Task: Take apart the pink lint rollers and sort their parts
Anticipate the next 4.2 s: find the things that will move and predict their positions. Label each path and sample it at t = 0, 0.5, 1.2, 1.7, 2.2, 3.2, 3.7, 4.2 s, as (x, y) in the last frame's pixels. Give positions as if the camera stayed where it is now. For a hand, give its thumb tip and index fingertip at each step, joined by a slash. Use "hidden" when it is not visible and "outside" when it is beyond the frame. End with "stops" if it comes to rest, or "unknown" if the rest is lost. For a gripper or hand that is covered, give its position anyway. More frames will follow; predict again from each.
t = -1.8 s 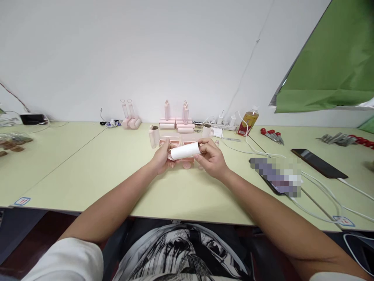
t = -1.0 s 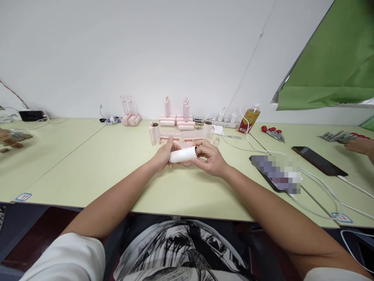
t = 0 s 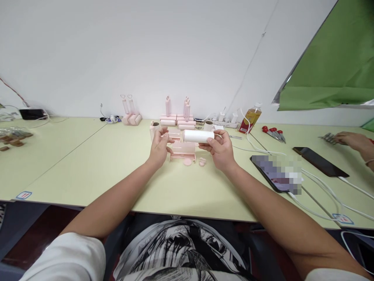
white adhesive paper roll: (199, 137) (191, 142) (172, 136) (178, 142) (186, 149) (187, 151) (183, 150) (176, 139)
pink round roll end cap: (164, 135) (175, 142) hidden hidden hidden hidden hidden hidden
pink round roll end cap: (188, 162) (188, 162) (188, 164) (190, 170) (203, 142) (196, 145) (187, 141) (177, 128)
left hand: (169, 133)/(168, 128) (185, 151)/(181, 132) (179, 144)/(173, 138) (184, 151)/(179, 142) (191, 159)/(187, 148) (192, 162)/(189, 150) (191, 158)/(187, 147) (185, 146)/(172, 126)
right hand: (207, 138)/(215, 134) (200, 144)/(208, 141) (190, 169)/(187, 169) (191, 174)/(190, 174) (203, 148)/(206, 145) (198, 155)/(198, 147) (193, 161)/(190, 143) (196, 153)/(191, 147)

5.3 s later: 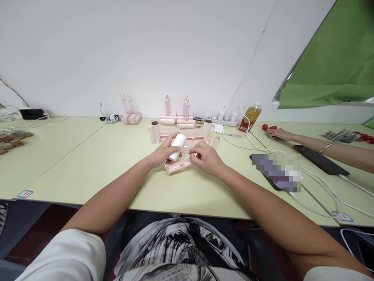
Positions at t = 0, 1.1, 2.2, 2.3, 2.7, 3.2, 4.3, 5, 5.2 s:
white adhesive paper roll: (177, 147) (180, 153) (180, 156) (181, 157) (182, 157) (180, 159) (180, 163) stops
pink round roll end cap: (182, 136) (188, 144) (187, 149) (188, 152) hidden hidden hidden hidden hidden
left hand: (181, 147)/(180, 135) (182, 151)/(187, 140) (177, 162)/(187, 149) (179, 164)/(188, 153) (190, 161)/(191, 153) (189, 164)/(188, 161) (190, 172)/(185, 165) (189, 175)/(182, 167) (189, 175)/(182, 167)
right hand: (192, 157)/(189, 157) (191, 147)/(196, 149) (187, 157)/(185, 155) (188, 162)/(186, 158) (189, 147)/(186, 156) (184, 159)/(190, 165) (182, 166)/(189, 167) (181, 169)/(190, 169) (181, 170)/(191, 169)

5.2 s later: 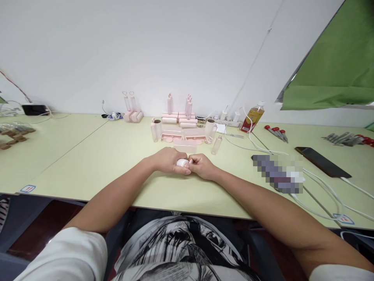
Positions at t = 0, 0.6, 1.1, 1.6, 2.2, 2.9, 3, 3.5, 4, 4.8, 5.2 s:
white adhesive paper roll: (181, 162) (181, 163) (182, 158) (182, 157) (183, 157) (183, 157) (183, 157) (178, 148) (171, 147) (175, 161) (175, 161)
pink roller housing: (187, 165) (186, 166) (187, 161) (189, 158) (189, 158) (190, 158) (189, 158) (185, 147) (177, 149) (178, 166) (178, 166)
clear pink handle tube: (216, 145) (216, 145) (216, 145) (216, 145) (216, 145) (216, 145) (216, 145) (216, 145) (216, 144) (208, 142) (190, 143)
left hand: (191, 174)/(183, 165) (190, 174)/(182, 165) (190, 172)/(183, 160) (189, 166)/(182, 158) (188, 165)/(182, 158) (188, 165)/(182, 158) (188, 165)/(181, 158) (189, 153)/(181, 150) (179, 137)/(175, 139) (187, 152)/(185, 142) (186, 146)/(183, 142)
right hand: (183, 169)/(192, 168) (182, 168)/(191, 169) (183, 164)/(192, 163) (184, 161)/(189, 159) (182, 162)/(186, 159) (182, 162)/(186, 160) (182, 162)/(186, 160) (187, 155)/(187, 149) (212, 139)/(217, 134) (202, 146)/(207, 149) (196, 147)/(196, 146)

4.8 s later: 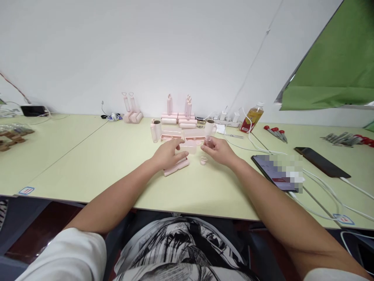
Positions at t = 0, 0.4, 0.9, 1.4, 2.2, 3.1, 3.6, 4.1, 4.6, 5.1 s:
white adhesive paper roll: (175, 162) (175, 162) (175, 162) (175, 162) (175, 162) hidden hidden (177, 161) (162, 142) (161, 142)
pink roller housing: (176, 167) (176, 167) (176, 167) (176, 167) (176, 167) (176, 167) (176, 167) (174, 171) (170, 143) (169, 142)
clear pink handle tube: (207, 143) (189, 144) (186, 144) (187, 143) (182, 153) (185, 158) (189, 148) (196, 144) (193, 142) (190, 143)
pink handle cap with loop: (203, 161) (203, 161) (203, 161) (205, 139) (190, 155) (191, 159) (199, 150) (212, 144) stops
left hand: (187, 153)/(184, 143) (185, 147)/(183, 143) (182, 146)/(176, 144) (182, 144)/(174, 142) (178, 154)/(178, 154) (188, 161)/(179, 158) (186, 152)/(186, 141) (184, 172)/(179, 162) (168, 134)/(170, 135) (167, 135)/(171, 135)
right hand: (202, 147)/(207, 149) (196, 148)/(195, 147) (200, 150)/(204, 154) (206, 136)/(208, 142) (189, 156)/(194, 164) (188, 164)/(198, 168) (195, 149)/(193, 153) (211, 143)/(207, 143) (207, 145)/(205, 139) (204, 147)/(201, 142)

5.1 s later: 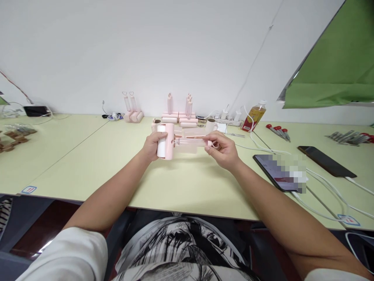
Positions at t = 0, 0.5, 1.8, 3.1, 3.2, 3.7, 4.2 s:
white adhesive paper roll: (161, 141) (163, 143) (165, 145) (167, 147) (167, 147) (167, 146) (176, 154)
pink roller housing: (169, 141) (170, 143) (173, 145) (175, 148) (175, 149) (174, 147) (183, 156)
clear pink handle tube: (191, 142) (190, 144) (190, 146) (189, 149) (189, 149) (187, 150) (192, 160)
pink handle cap with loop: (211, 144) (209, 145) (207, 148) (207, 152) (207, 152) (203, 153) hidden
translucent roller cover: (186, 149) (186, 149) hidden hidden hidden hidden (175, 140)
left hand: (168, 134)/(171, 134) (169, 135)/(172, 136) (174, 139)/(172, 136) (176, 142)/(178, 138) (176, 141)/(178, 139) (176, 140)/(175, 137) (175, 134)/(179, 138)
right hand: (205, 146)/(202, 141) (204, 148)/(201, 142) (200, 149)/(197, 147) (198, 152)/(193, 150) (198, 152)/(193, 150) (197, 154)/(189, 148) (195, 165)/(192, 162)

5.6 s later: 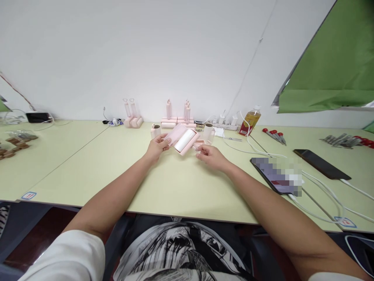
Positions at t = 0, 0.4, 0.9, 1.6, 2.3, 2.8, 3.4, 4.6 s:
white adhesive paper roll: (185, 140) (184, 141) (186, 142) (189, 128) hidden hidden hidden hidden
pink roller housing: (189, 144) (189, 145) (190, 146) (192, 128) (170, 120) stops
clear pink handle tube: (198, 151) (197, 151) (197, 151) (200, 138) (167, 109) stops
pink handle cap with loop: hidden hidden hidden (207, 139) (168, 102) stops
translucent roller cover: (175, 135) (180, 136) (184, 141) (189, 127) hidden hidden hidden hidden
left hand: (172, 139)/(170, 136) (175, 142)/(174, 138) (183, 150)/(182, 142) (193, 137)/(189, 136) (166, 118)/(165, 117) (172, 120)/(168, 119) (151, 123)/(147, 120) (162, 119)/(156, 115)
right hand: (196, 156)/(198, 155) (196, 156)/(197, 156) (195, 157)/(198, 158) (203, 137)/(194, 148) (191, 149)/(190, 154) (189, 154)/(187, 155) (187, 161)/(186, 161) (187, 162)/(186, 163)

